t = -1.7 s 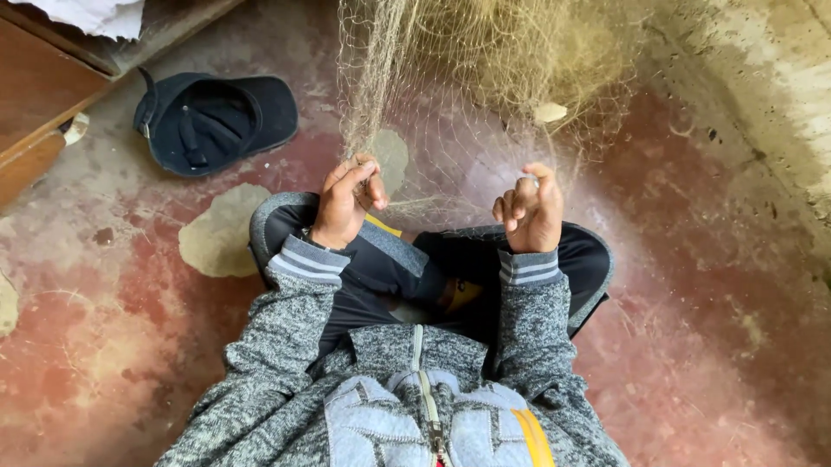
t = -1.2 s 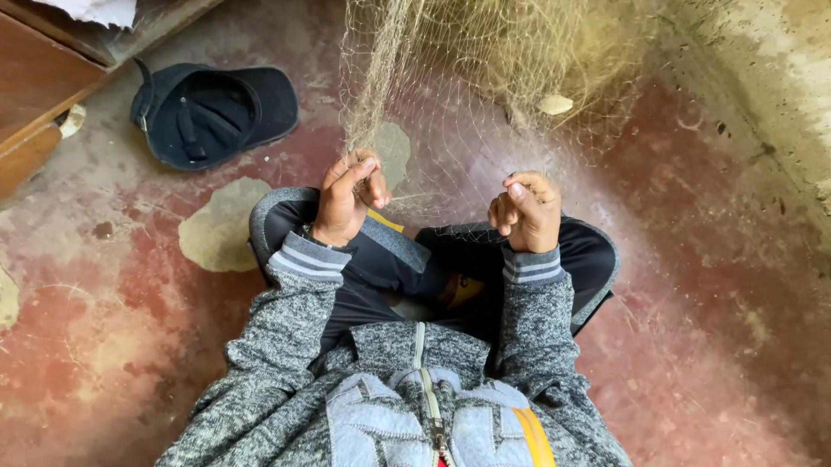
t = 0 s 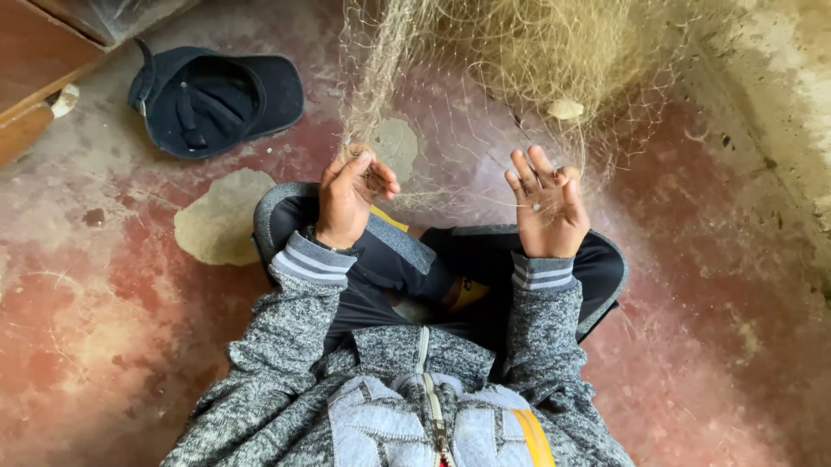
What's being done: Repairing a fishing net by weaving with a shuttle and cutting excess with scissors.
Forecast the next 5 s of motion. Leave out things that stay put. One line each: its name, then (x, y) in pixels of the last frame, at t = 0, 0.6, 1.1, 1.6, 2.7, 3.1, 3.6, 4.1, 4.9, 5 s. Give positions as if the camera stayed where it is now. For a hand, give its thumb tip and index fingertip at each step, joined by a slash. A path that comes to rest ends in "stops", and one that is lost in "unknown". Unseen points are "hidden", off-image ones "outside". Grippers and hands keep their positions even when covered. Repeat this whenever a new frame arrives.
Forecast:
pale fishing net: (504, 71) (491, 68) (504, 66) (512, 57) (540, 65) (527, 68) (521, 65) (516, 63) (512, 72) (512, 72)
left hand: (366, 152)/(371, 161) (337, 143)/(352, 151) (346, 147)/(362, 153) (350, 146)/(355, 170) (376, 180)/(397, 175) (364, 158)/(371, 162) (355, 155)/(363, 159) (340, 147)/(350, 152) stops
right hand: (572, 182)/(558, 185) (531, 205)/(517, 188) (592, 183)/(579, 187) (528, 185)/(524, 153) (579, 180)/(567, 168) (612, 157)/(593, 161) (591, 161)/(566, 139) (584, 175)/(570, 181) (559, 169)/(552, 167) (567, 167)/(558, 167)

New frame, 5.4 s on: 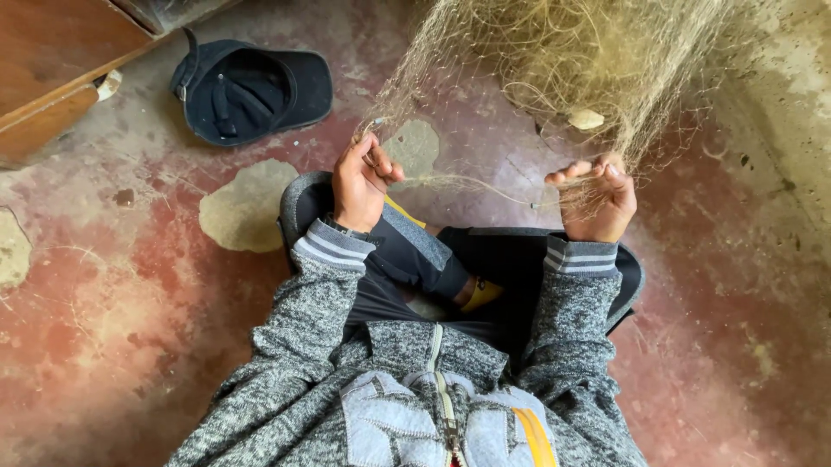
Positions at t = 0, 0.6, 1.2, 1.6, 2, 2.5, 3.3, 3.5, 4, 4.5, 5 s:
pale fishing net: (552, 71) (546, 68) (546, 71) (544, 66) (551, 69) (583, 78) (582, 86) (585, 87) (582, 87) (593, 88) (577, 94)
left hand: (366, 138)/(373, 146) (365, 139)/(372, 145) (369, 143)/(376, 150) (409, 167)/(422, 166) (461, 197)/(460, 192) (471, 188)/(493, 182) (435, 166)/(444, 153) (432, 166)/(437, 155) (443, 185)/(447, 178) (415, 178)/(419, 177) (373, 176)/(377, 176)
right hand: (614, 168)/(601, 171) (557, 188)/(544, 180) (602, 163)/(589, 167) (554, 193)/(528, 161) (490, 188)/(489, 146) (536, 173)/(515, 170) (564, 185)/(546, 182) (564, 186)/(548, 183) (586, 189)/(563, 200) (594, 191)/(575, 195) (613, 202)/(596, 202)

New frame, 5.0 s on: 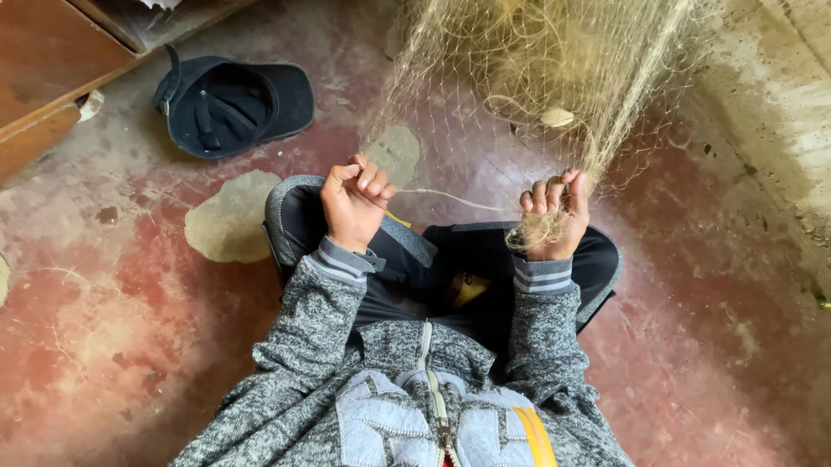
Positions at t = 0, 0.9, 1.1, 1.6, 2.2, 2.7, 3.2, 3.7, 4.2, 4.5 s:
pale fishing net: (539, 78) (566, 66) (579, 61) (604, 66) (596, 70) (545, 56) (533, 46) (495, 21) (425, 2) outside
left hand: (355, 168)/(359, 167) (381, 154)/(410, 167) (424, 158)/(483, 172) (434, 163)/(451, 179) (437, 101)/(522, 95) (412, 143)/(418, 155) (417, 138)/(430, 143) (365, 152)/(379, 162) (333, 128)/(353, 138) (303, 121)/(319, 110)
right hand: (583, 178)/(567, 179) (574, 181)/(558, 179) (570, 185)/(553, 184) (585, 200)/(569, 202) (570, 220)/(553, 223) (566, 205)/(548, 208) (557, 193)/(538, 196) (595, 166)/(567, 153) (573, 153)/(579, 151) (525, 188)/(540, 184)

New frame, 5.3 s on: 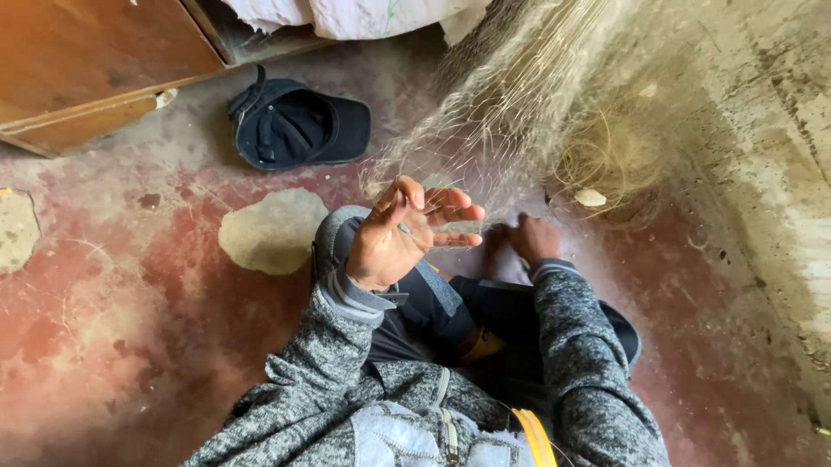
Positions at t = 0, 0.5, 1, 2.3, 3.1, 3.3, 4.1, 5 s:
pale fishing net: (506, 84) (536, 81) (522, 89) (539, 93) (538, 93) (541, 93) (550, 104) (552, 108)
black-handled scissors with green pivot: hidden (494, 246) (488, 240) (538, 217) (532, 210) (541, 217) (535, 246) (535, 242)
left hand: (399, 195)/(417, 205) (364, 214)/(424, 202) (333, 236)/(414, 220) (335, 270)/(420, 237) (339, 271)/(427, 244) (339, 270)/(427, 242) (362, 330)/(436, 260) (360, 334)/(438, 267)
right hand: (509, 227)/(523, 226) (492, 259)/(504, 252) (497, 253)/(501, 247) (536, 230)/(560, 208) (527, 225)/(544, 207) (523, 237)/(544, 217) (530, 298)/(548, 271) (535, 290)/(547, 266)

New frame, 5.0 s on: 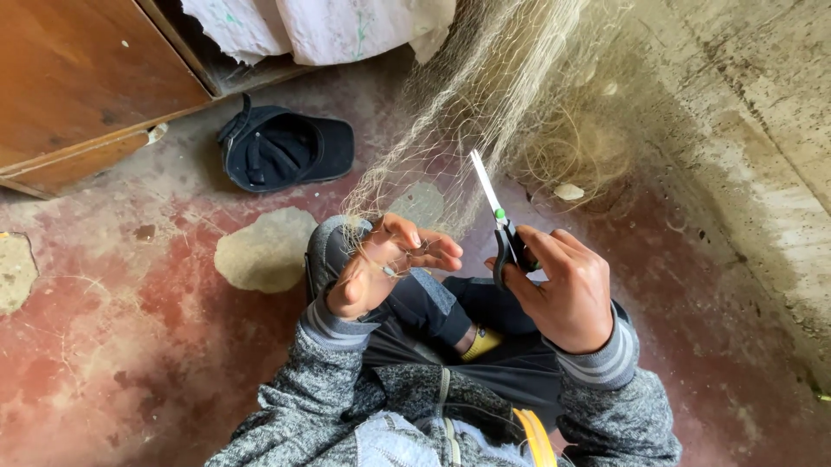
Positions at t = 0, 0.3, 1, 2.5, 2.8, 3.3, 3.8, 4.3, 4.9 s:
pale fishing net: (491, 88) (496, 87) (499, 89) (510, 93) (505, 86) (483, 107) (461, 100) (471, 104) (471, 114)
black-handled scissors with green pivot: (500, 217) (500, 220) (496, 237) (500, 239) (499, 262) stops
yellow-orange netting shuttle: (535, 438) (535, 438) (535, 438) (535, 438) (535, 438) (556, 204) (501, 129) (526, 147) (527, 146)
left hand: (342, 307)/(411, 244) (342, 307)/(410, 244) (353, 311)/(418, 245) (367, 267)/(409, 221) (376, 256)/(402, 225) (407, 222)/(413, 229) (404, 224)/(429, 216) (397, 220)/(421, 221) (398, 228)/(420, 229)
right hand: (507, 263)/(513, 237) (508, 270)/(513, 246) (489, 283)/(474, 273) (503, 256)/(507, 250) (522, 265)/(534, 242) (556, 227)/(542, 223) (492, 145)/(481, 135) (504, 164)/(488, 154) (523, 162)/(499, 191)

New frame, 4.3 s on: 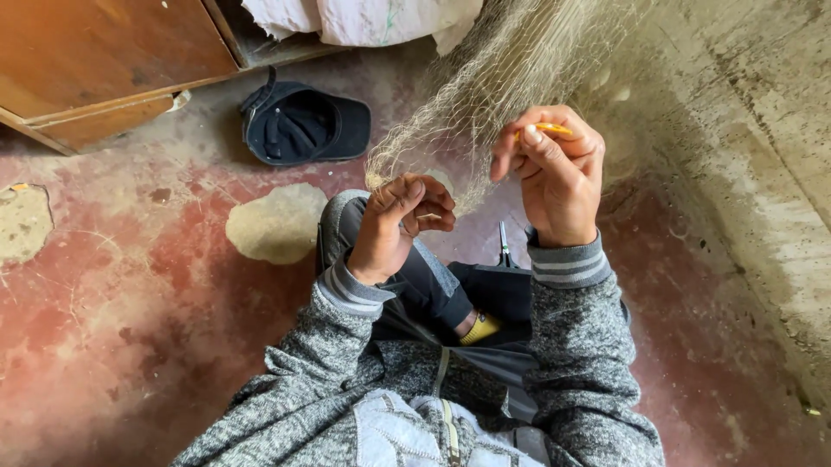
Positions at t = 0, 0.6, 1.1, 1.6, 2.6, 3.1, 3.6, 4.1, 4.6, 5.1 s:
pale fishing net: (500, 75) (499, 84) (502, 88) (486, 97) (486, 116) (482, 111) (504, 103) (507, 98) (507, 99) (500, 102)
yellow-orange netting shuttle: (545, 130) (547, 131) (529, 133) (542, 141) (670, 158) (561, 152) (511, 171) (509, 177) (521, 182) (572, 186)
left hand: (419, 184)/(441, 188) (420, 191)/(439, 195) (438, 213)/(459, 198) (433, 201)/(441, 204) (423, 204)/(428, 210) (417, 196)/(423, 197) (429, 177)/(435, 185) (425, 180)/(430, 186) (425, 190)/(431, 195) (412, 193)/(418, 199)
right hand: (530, 128)/(515, 119) (548, 127)/(522, 157) (522, 127)/(499, 154) (547, 133)/(520, 156) (716, 154)/(675, 149) (546, 155)/(530, 151) (486, 170)/(482, 179) (486, 175)/(482, 186) (541, 170)/(494, 160) (555, 200)/(579, 160)

